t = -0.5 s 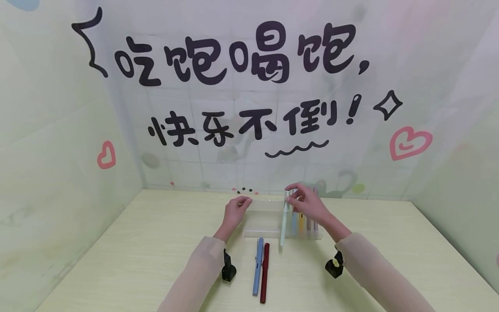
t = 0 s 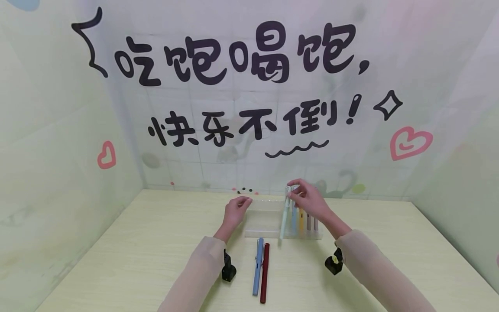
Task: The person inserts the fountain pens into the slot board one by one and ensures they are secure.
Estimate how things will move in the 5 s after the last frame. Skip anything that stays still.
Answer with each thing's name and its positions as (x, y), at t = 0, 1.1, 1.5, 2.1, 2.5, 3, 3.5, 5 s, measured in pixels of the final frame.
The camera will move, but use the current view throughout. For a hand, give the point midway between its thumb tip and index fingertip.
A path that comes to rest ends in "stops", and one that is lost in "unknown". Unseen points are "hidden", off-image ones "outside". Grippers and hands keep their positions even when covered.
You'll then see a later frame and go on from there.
right hand: (280, 190) (282, 187) (279, 192) (276, 194) (275, 193) (275, 193) (274, 194) (274, 212)

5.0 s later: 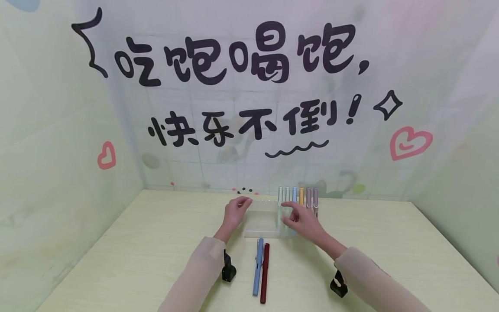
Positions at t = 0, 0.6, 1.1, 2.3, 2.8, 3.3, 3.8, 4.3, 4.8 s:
dark red fountain pen: (265, 273) (265, 273) (265, 273) (267, 275) (269, 276) (275, 273) (276, 267) (273, 257) (273, 244)
right hand: (274, 212) (272, 226) (267, 238) (257, 251) (258, 253) (262, 248) (263, 242) (263, 232) (265, 219)

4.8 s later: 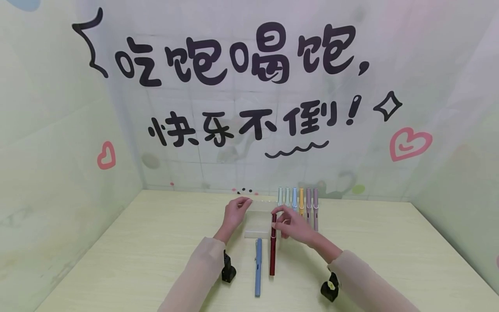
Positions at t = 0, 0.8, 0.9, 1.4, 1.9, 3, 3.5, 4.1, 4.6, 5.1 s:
dark red fountain pen: (273, 244) (276, 227) (276, 225) (278, 214) (277, 208) (275, 210) stops
right hand: (265, 219) (268, 205) (268, 203) (271, 194) (272, 189) (268, 194) stops

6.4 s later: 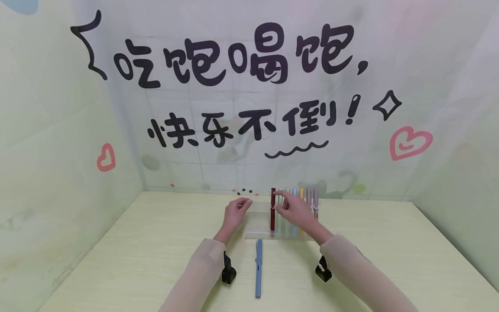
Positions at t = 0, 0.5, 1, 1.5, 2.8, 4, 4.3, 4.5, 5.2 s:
steel blue fountain pen: (259, 269) (259, 269) (259, 269) (259, 269) (256, 266) (262, 261) (263, 255) (264, 251) (269, 235)
right hand: (267, 200) (265, 213) (263, 226) (259, 236) (247, 244) (254, 234) (255, 228) (257, 224) (262, 209)

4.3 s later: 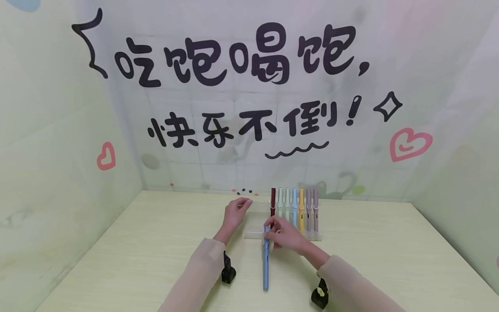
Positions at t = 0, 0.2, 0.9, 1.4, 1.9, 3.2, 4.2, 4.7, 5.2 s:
steel blue fountain pen: (266, 257) (267, 253) (272, 236) (271, 224) (272, 215) (269, 212) (266, 210) stops
right hand: (258, 230) (259, 226) (264, 210) (265, 200) (267, 192) (264, 195) (259, 193) stops

